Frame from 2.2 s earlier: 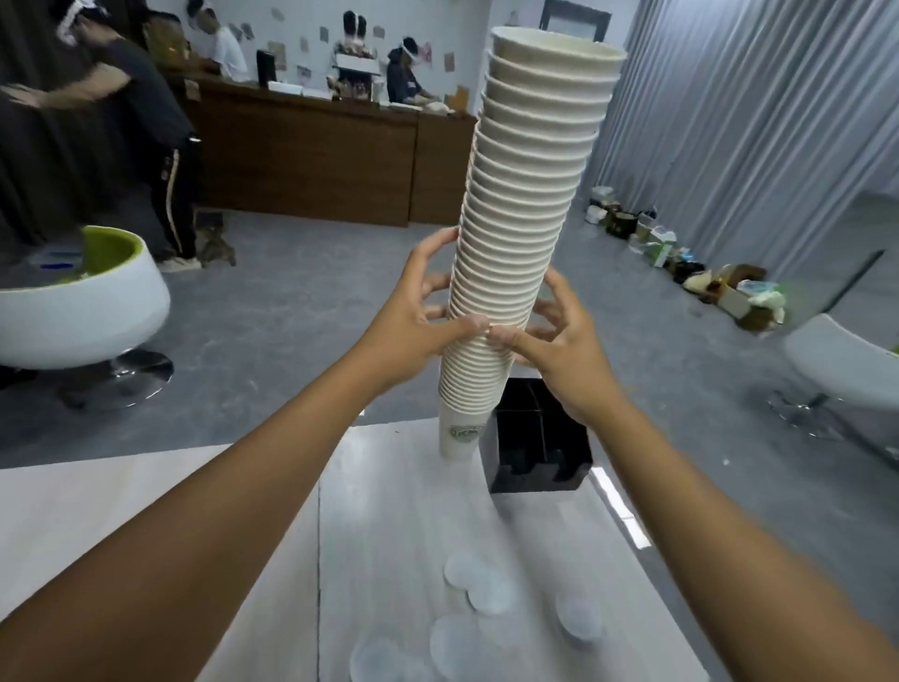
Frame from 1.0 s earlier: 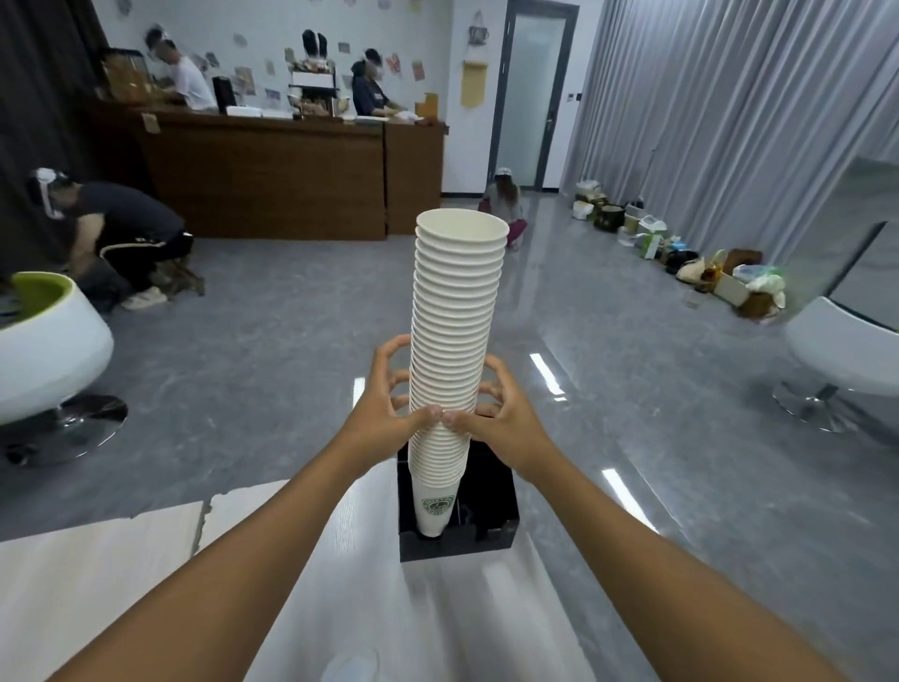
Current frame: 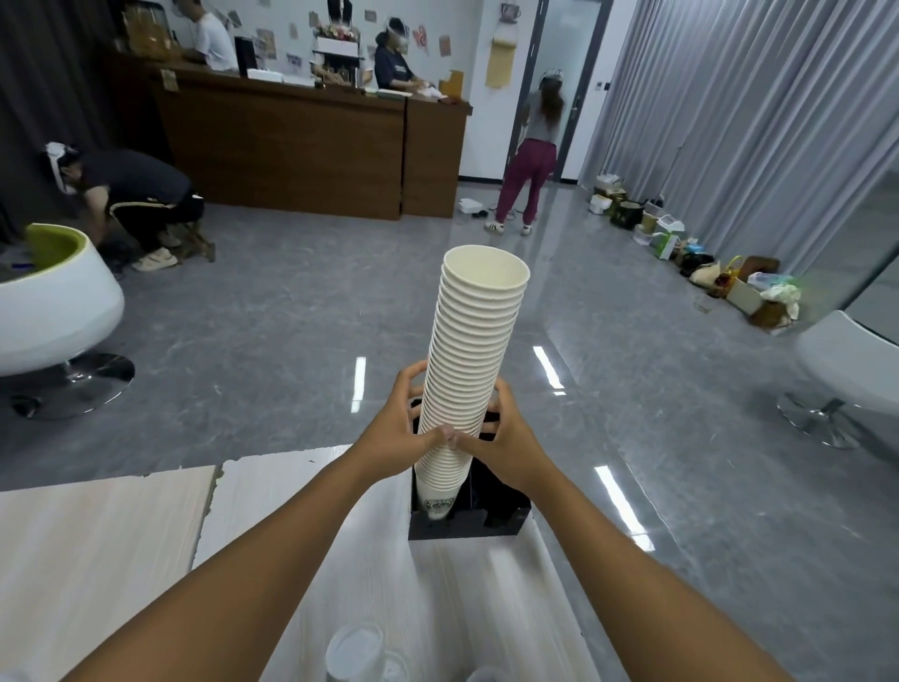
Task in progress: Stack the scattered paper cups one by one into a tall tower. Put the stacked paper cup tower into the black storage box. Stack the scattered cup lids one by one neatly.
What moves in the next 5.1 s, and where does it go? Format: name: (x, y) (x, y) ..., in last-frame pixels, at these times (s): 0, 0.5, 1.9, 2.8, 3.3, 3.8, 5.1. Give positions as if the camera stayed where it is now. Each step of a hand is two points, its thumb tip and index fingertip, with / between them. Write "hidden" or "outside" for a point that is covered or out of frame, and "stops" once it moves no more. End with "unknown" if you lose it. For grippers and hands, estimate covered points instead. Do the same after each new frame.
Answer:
tall stack of white paper cups: (462, 377) (247, 528) stops
left hand: (455, 430)/(432, 364) (414, 460)/(391, 382) outside outside outside outside outside
right hand: (445, 437)/(475, 378) (459, 458)/(499, 402) outside outside outside outside outside

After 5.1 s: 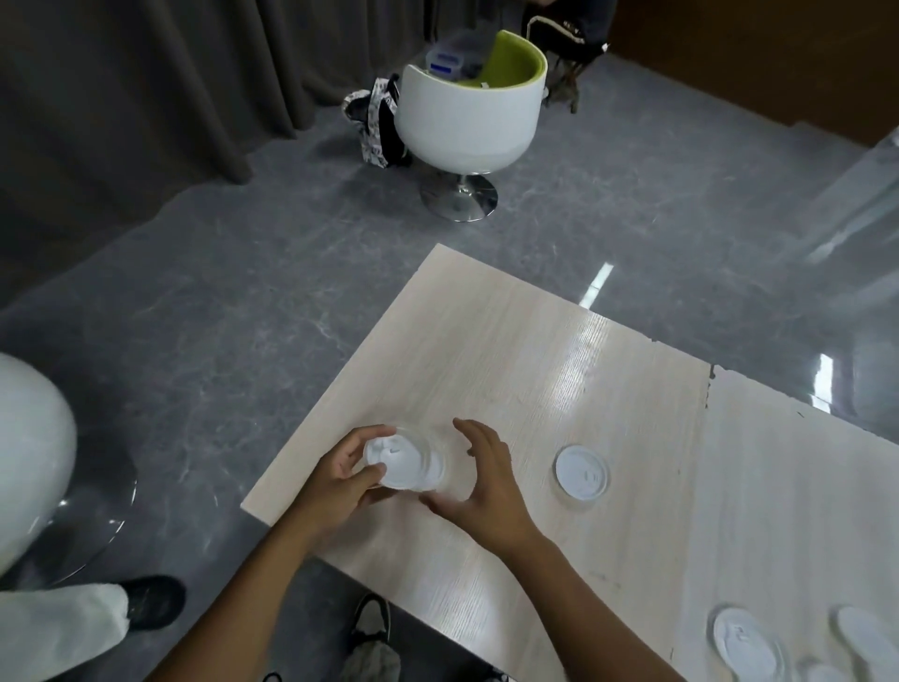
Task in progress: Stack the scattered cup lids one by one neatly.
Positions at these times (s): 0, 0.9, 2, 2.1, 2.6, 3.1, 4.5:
white plastic cup lid: (395, 460) (339, 465) hidden hidden hidden hidden hidden
white plastic cup lid: (427, 468) (412, 459) (543, 469) (545, 473) (528, 469) (550, 468) hidden
white plastic cup lid: (580, 472) (580, 472) (580, 472) (580, 472) (574, 475) (597, 462) (559, 557)
white plastic cup lid: (746, 645) (746, 645) (746, 645) (746, 645) (746, 645) (746, 645) outside
left hand: (386, 467)/(395, 432) (332, 483)/(336, 446) (534, 480)/(541, 436) (533, 479)/(543, 439) (515, 478)/(526, 440) (537, 476)/(551, 440) (568, 589)/(577, 539)
right hand: (414, 497)/(451, 423) (393, 483)/(426, 423) (519, 499)/(554, 434) (525, 504)/(557, 438) (564, 492)/(606, 450) (587, 479)/(632, 437) outside/(623, 633)

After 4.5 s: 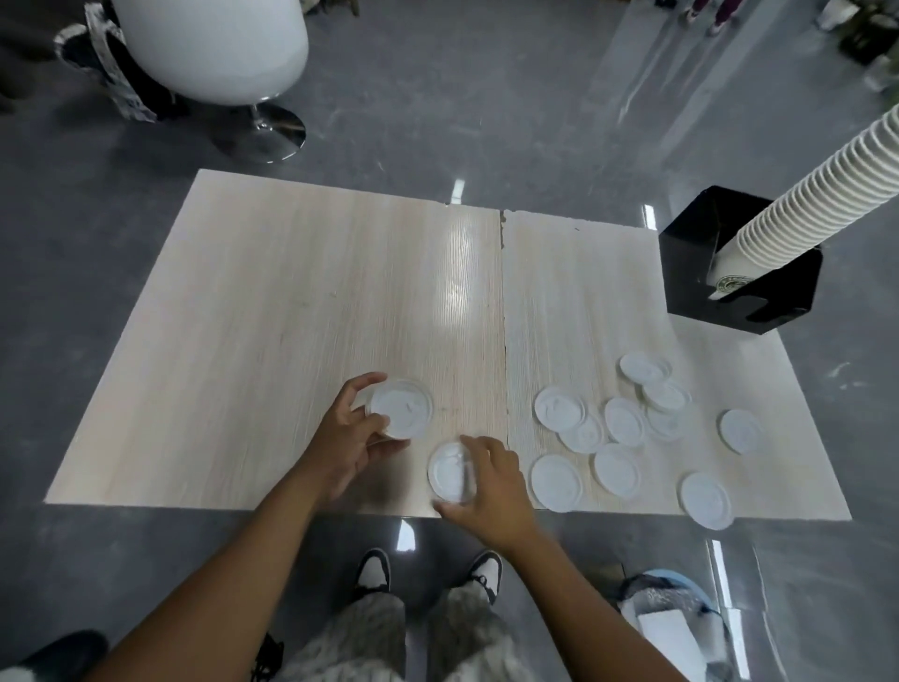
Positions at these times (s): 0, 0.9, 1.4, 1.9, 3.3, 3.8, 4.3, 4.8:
white plastic cup lid: (399, 409) (394, 422) (417, 413) hidden hidden hidden hidden hidden
white plastic cup lid: (452, 471) (443, 481) (482, 402) (533, 400) (553, 436) hidden hidden hidden
white plastic cup lid: (556, 482) (556, 482) (556, 482) (556, 482) (551, 474) (564, 420) (576, 407) (516, 398)
left hand: (393, 421)/(390, 380) (388, 434)/(385, 393) (413, 420)/(412, 378) (512, 399)/(501, 356) (499, 449)/(496, 412) (539, 408)/(538, 386) (568, 427)/(562, 379) (514, 415)/(507, 376)
right hand: (431, 503)/(462, 440) (421, 506)/(460, 436) (452, 434)/(493, 370) (483, 421)/(519, 357) (538, 499)/(558, 441) (550, 446)/(574, 383) (579, 436)/(600, 374) (550, 421)/(570, 368)

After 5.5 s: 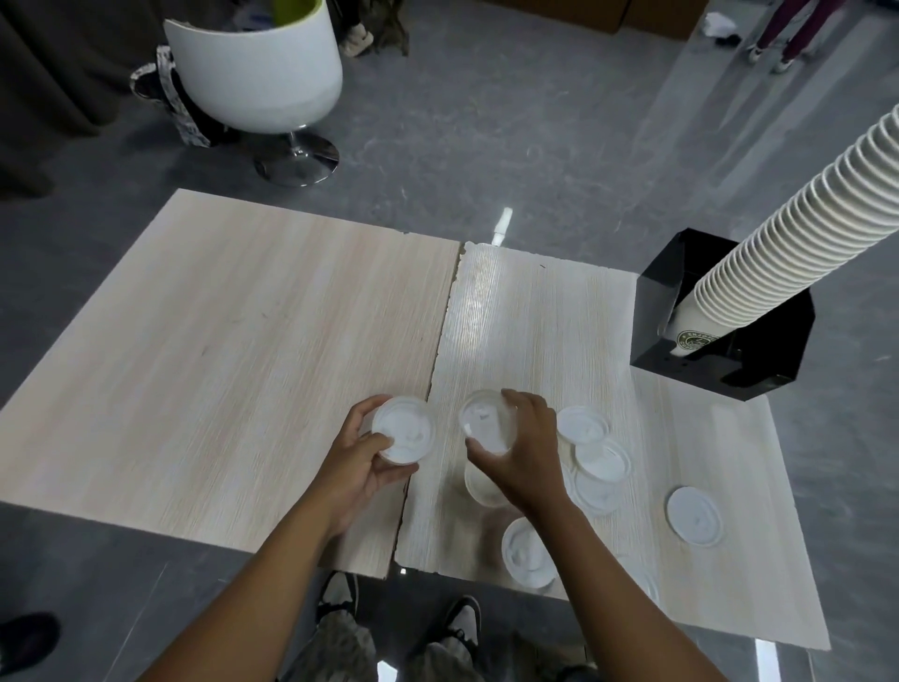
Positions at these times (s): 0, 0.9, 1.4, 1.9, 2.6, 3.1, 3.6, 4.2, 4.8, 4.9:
white plastic cup lid: (487, 420) (456, 424) (429, 436) (424, 436) hidden hidden hidden hidden hidden hidden
white plastic cup lid: (486, 482) (486, 482) (490, 478) (507, 450) (481, 436) (483, 457) (495, 458) hidden hidden hidden
white plastic cup lid: (530, 553) (530, 553) (530, 553) (530, 553) (530, 553) (531, 555) (522, 560) (557, 474) (522, 445) (521, 447)
left hand: (397, 443)/(397, 402) (457, 444)/(448, 396) (427, 449)/(424, 413) (421, 441)/(420, 409) (477, 453)/(468, 405) (483, 478)/(476, 419) (490, 479)/(495, 424) (509, 473)/(514, 420) (517, 456)/(514, 402) (521, 461)/(516, 404)
right hand: (465, 444)/(501, 395) (485, 453)/(519, 394) (474, 497)/(508, 441) (485, 472)/(520, 428) (459, 469)/(494, 402) (504, 578)/(532, 508) (500, 583)/(524, 514) (523, 501)/(569, 434) (495, 465)/(540, 406) (492, 467)/(540, 409)

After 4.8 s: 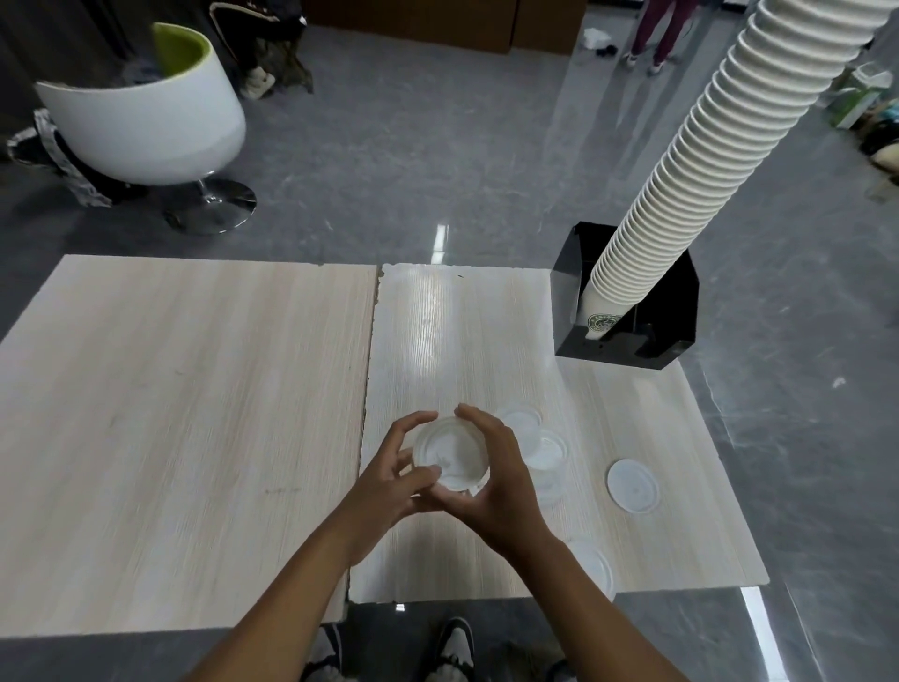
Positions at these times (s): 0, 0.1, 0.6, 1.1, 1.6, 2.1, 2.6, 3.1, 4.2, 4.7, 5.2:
white plastic cup lid: (451, 453) (450, 455) (486, 467) (482, 453) (461, 415) (441, 400) hidden hidden hidden hidden hidden
white plastic cup lid: (520, 426) (520, 426) (520, 426) (520, 426) (514, 419) (496, 388) (420, 406) (438, 441) (476, 434) (471, 420) (462, 423)
white plastic cup lid: (545, 451) (545, 451) (545, 451) (545, 451) (545, 451) (545, 451) (545, 451) (545, 451) (540, 445) (526, 393) (509, 399)
left hand: (442, 464)/(434, 412) (447, 469)/(437, 414) (486, 482)/(480, 430) (479, 472)/(474, 412) (454, 423)/(456, 386) (436, 394)/(436, 369) (417, 414)/(410, 365) (431, 448)/(435, 396) (469, 443)/(467, 398) (476, 426)/(466, 380) (471, 408)/(463, 377)
right hand: (421, 479)/(459, 411) (420, 480)/(460, 414) (458, 498)/(504, 434) (516, 467)/(546, 417) (494, 430)/(523, 389) (474, 418)/(506, 357) (382, 437)/(429, 372) (395, 479)/(467, 399) (519, 464)/(548, 415) (503, 420)/(535, 357) (485, 432)/(516, 362)

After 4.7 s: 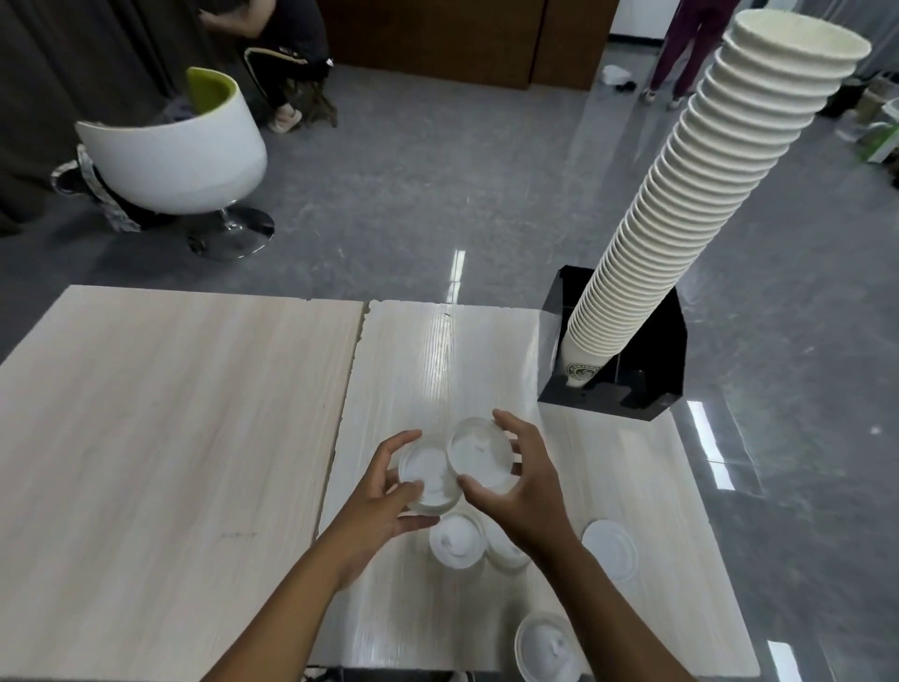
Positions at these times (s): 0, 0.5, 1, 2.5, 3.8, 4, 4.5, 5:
white plastic cup lid: (480, 451) (459, 459) (430, 460) (382, 473) hidden hidden hidden hidden
white plastic cup lid: (458, 539) (458, 539) (458, 539) (473, 486) (400, 504) (396, 501) (397, 488) hidden
white plastic cup lid: (507, 546) (507, 546) (507, 546) (507, 546) (504, 533) (505, 531) (472, 463) (339, 445)
left hand: (428, 484)/(421, 433) (421, 465)/(418, 430) (401, 456)/(405, 430) (389, 489)/(379, 442) (406, 516)/(395, 469) (406, 513)/(392, 468) (400, 498)/(388, 452) (317, 425)/(351, 413)
right hand: (454, 480)/(495, 412) (432, 493)/(472, 417) (401, 497)/(439, 418) (449, 526)/(482, 455) (473, 560)/(514, 494) (482, 548)/(509, 496) (439, 492)/(475, 427) (297, 475)/(369, 391)

